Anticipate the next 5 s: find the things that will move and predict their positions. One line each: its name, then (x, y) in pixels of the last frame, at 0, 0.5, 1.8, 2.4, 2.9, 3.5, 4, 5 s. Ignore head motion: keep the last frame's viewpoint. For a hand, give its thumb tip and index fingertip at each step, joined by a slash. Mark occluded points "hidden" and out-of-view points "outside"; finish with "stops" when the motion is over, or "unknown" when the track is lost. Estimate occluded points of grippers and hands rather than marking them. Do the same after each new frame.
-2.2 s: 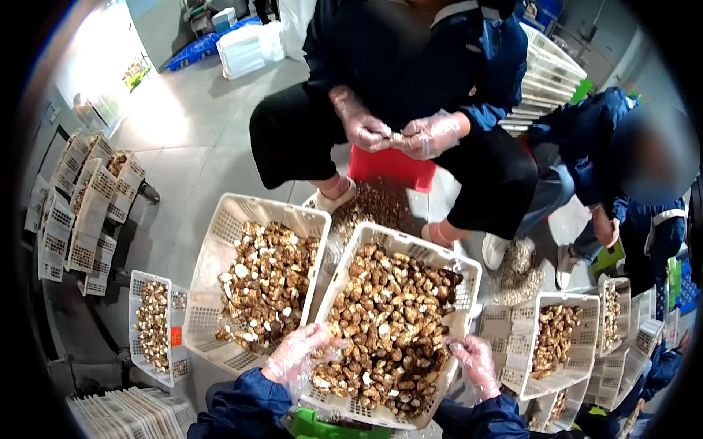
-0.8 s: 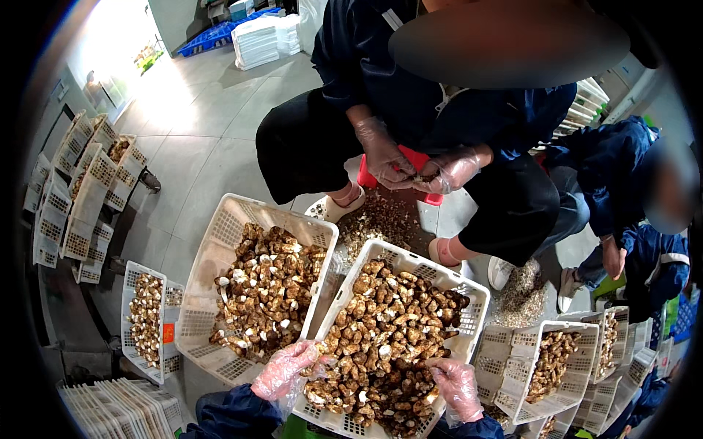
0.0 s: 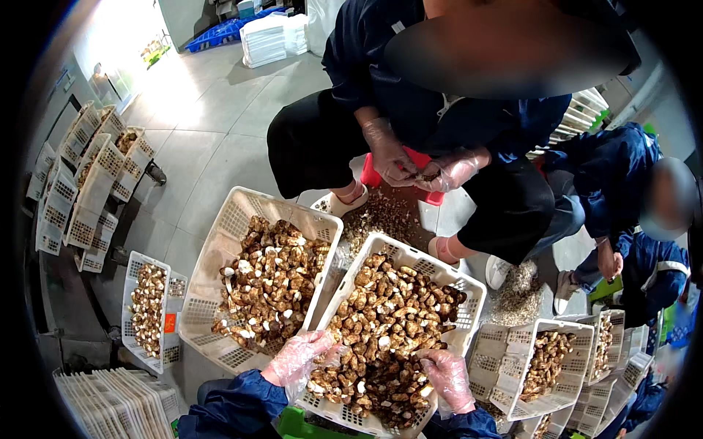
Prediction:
small metal paring knife: (417, 356) (420, 356) hidden (401, 365) (387, 386) (381, 384) (387, 385) (374, 407)
brown and white mushroom: hidden hidden hidden (351, 372) (334, 387) (343, 379) (338, 372) (345, 415)
left hand: (327, 338)/(332, 335) (324, 337)/(331, 332) (248, 269)/(258, 261) (348, 363)/(360, 361) (329, 380)/(342, 372) (339, 372)/(351, 367) (341, 362)/(346, 356) (349, 412)/(360, 402)
right hand: (424, 362)/(424, 355) (422, 365)/(423, 356) (436, 365)/(429, 355) (410, 372)/(407, 363) (395, 395)/(396, 387) (389, 392)/(391, 388) (394, 392)/(394, 388) (382, 415)/(378, 405)

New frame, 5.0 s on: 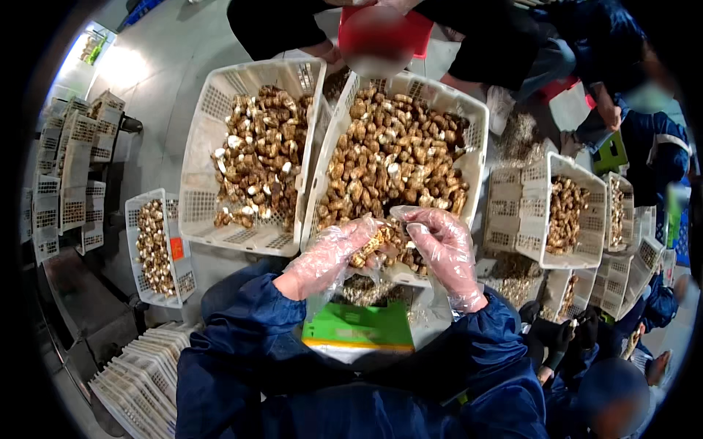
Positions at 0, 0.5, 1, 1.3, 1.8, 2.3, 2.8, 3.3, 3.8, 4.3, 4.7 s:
small metal paring knife: (402, 222) (377, 243) (383, 252) (386, 248) (394, 244) (386, 244) (398, 244) (387, 237) (387, 240) (381, 234) (392, 225)
left hand: (374, 232)/(385, 226) (360, 248)/(368, 236) (360, 255)/(371, 246) (366, 256)/(374, 247) (372, 253)/(381, 237) (369, 258)/(379, 224) (364, 263)/(374, 222) (362, 236)/(376, 228) (377, 261)/(385, 232) (366, 249)/(380, 220) (370, 246)/(377, 219)
right hand: (413, 230)/(406, 220) (384, 255)/(387, 250) (392, 257)/(391, 257) (390, 258)/(391, 258) (402, 241)/(399, 245) (396, 246)/(398, 254) (404, 244)/(405, 250) (397, 246)/(392, 227) (395, 242)/(390, 233) (385, 241)/(383, 232) (406, 227)/(404, 227)

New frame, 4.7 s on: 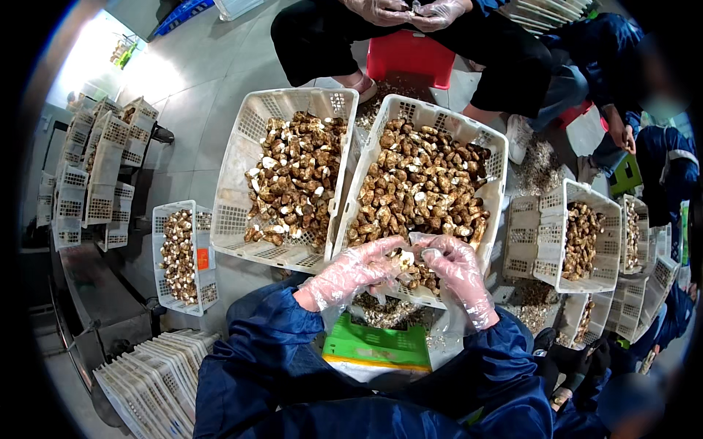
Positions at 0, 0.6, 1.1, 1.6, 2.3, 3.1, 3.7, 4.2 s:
small metal paring knife: (415, 250) (403, 265) (399, 280) (408, 271) (422, 256) (420, 266) (416, 269) (411, 274)
brown and white mushroom: (399, 261) (393, 264) (348, 219) hidden hidden hidden hidden hidden
brown and white mushroom: hidden hidden hidden hidden (395, 254) (401, 262) (398, 271) (394, 275)
left hand: (394, 269)/(401, 244) (395, 276)/(393, 244) (328, 200)/(358, 208) (385, 216)/(379, 204) (396, 270)/(405, 225) (402, 278)/(410, 249) (405, 286)/(414, 255) (400, 291)/(413, 257)
right hand: (428, 251)/(426, 252) (410, 268)/(409, 266) (407, 282)/(411, 288) (412, 310)/(404, 307) (434, 266)/(431, 258) (423, 275)/(427, 270) (420, 273)/(418, 267) (420, 275)/(420, 276)

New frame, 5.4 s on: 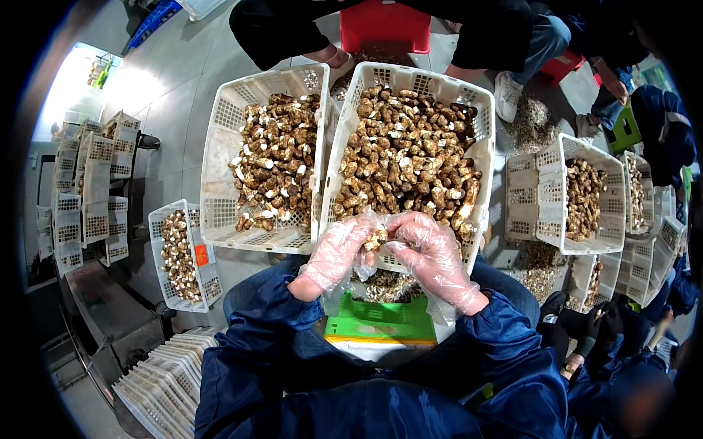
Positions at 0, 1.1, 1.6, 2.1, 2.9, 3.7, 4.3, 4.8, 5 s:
small metal paring knife: (387, 238) (389, 240) (387, 247) (390, 245) (389, 243) (392, 236) (380, 288) (411, 221) (393, 240)
brown and white mushroom: (373, 239) (372, 238) (372, 248) (372, 247) (371, 250) (357, 244) hidden hidden hidden
brown and white mushroom: hidden hidden hidden hidden hidden hidden hidden (373, 215) (376, 241)
left hand: (366, 226)/(375, 224) (372, 221)/(393, 225) (375, 234)/(389, 242) (377, 236)/(365, 260) (372, 237)/(373, 257) (356, 220)/(363, 242) (376, 180)/(378, 159) (388, 225)/(386, 199) (384, 254)/(385, 226)
right hand: (396, 246)/(399, 242) (397, 243)/(397, 243) (393, 251)/(396, 252) (397, 243)/(398, 248) (395, 248)/(391, 244) (400, 245)/(398, 245) (394, 296)/(387, 291) (418, 229)/(414, 219) (402, 242)/(401, 233)

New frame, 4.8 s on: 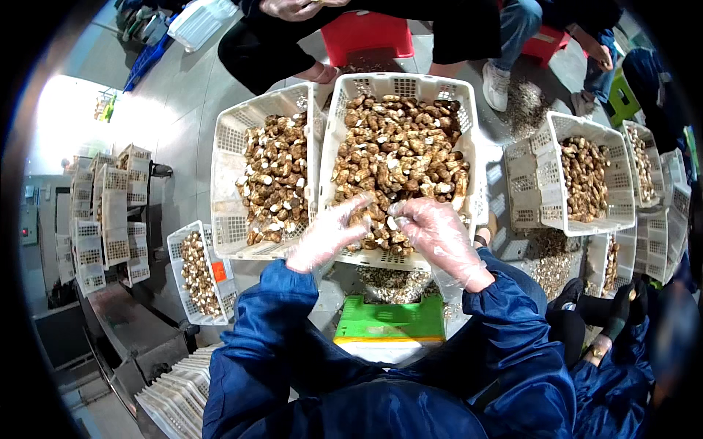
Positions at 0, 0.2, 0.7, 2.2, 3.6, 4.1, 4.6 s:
small metal paring knife: (392, 218) (375, 237) (369, 240) (378, 241) (368, 351) (392, 317) (395, 309)
brown and white mushroom: (359, 217) (360, 240) (357, 247) (349, 238) (348, 359) hidden hidden
left hand: (372, 225)/(371, 202) (368, 251)/(368, 226) (361, 260)/(364, 228) (337, 232)/(355, 227) (357, 363)/(347, 350) (310, 233)/(314, 224) (401, 231)/(396, 217)
right hand: (400, 225)/(395, 216) (384, 239)/(382, 230) (377, 245)/(375, 240) (386, 252)/(382, 248) (375, 355)/(373, 349) (399, 311)/(402, 317) (400, 302)/(400, 308)

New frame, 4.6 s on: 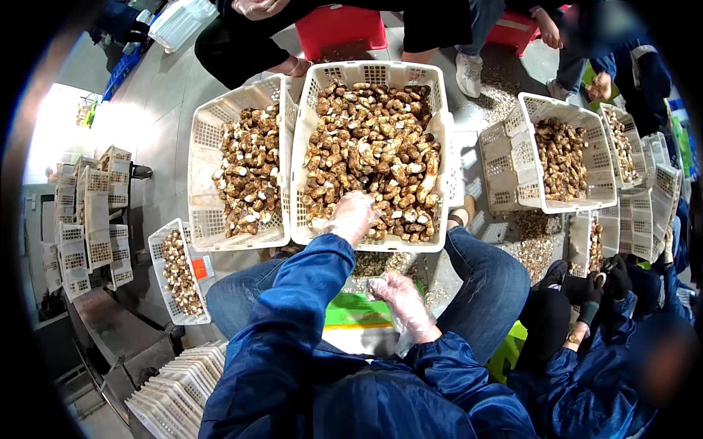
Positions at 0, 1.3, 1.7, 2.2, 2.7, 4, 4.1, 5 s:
small metal paring knife: (370, 290) (359, 332) (355, 337) (350, 346) (351, 339) (354, 328) (363, 317) (371, 288)
brown and white mushroom: hidden (337, 341) (336, 346) (340, 342) (336, 340) (339, 328) (329, 322) hidden
left hand: (375, 215)/(369, 201) (316, 346)/(342, 330) (315, 346)/(344, 330) (333, 354)/(343, 335) (333, 352)/(346, 327) (339, 337)/(339, 321) (329, 324)/(333, 310) (364, 212)/(364, 205)
right hand: (375, 282)/(376, 289) (363, 335)/(362, 329) (364, 344)/(363, 338) (357, 349)/(355, 339) (357, 343)/(352, 336) (362, 325)/(366, 327) (375, 313)/(379, 314) (375, 285)/(382, 295)

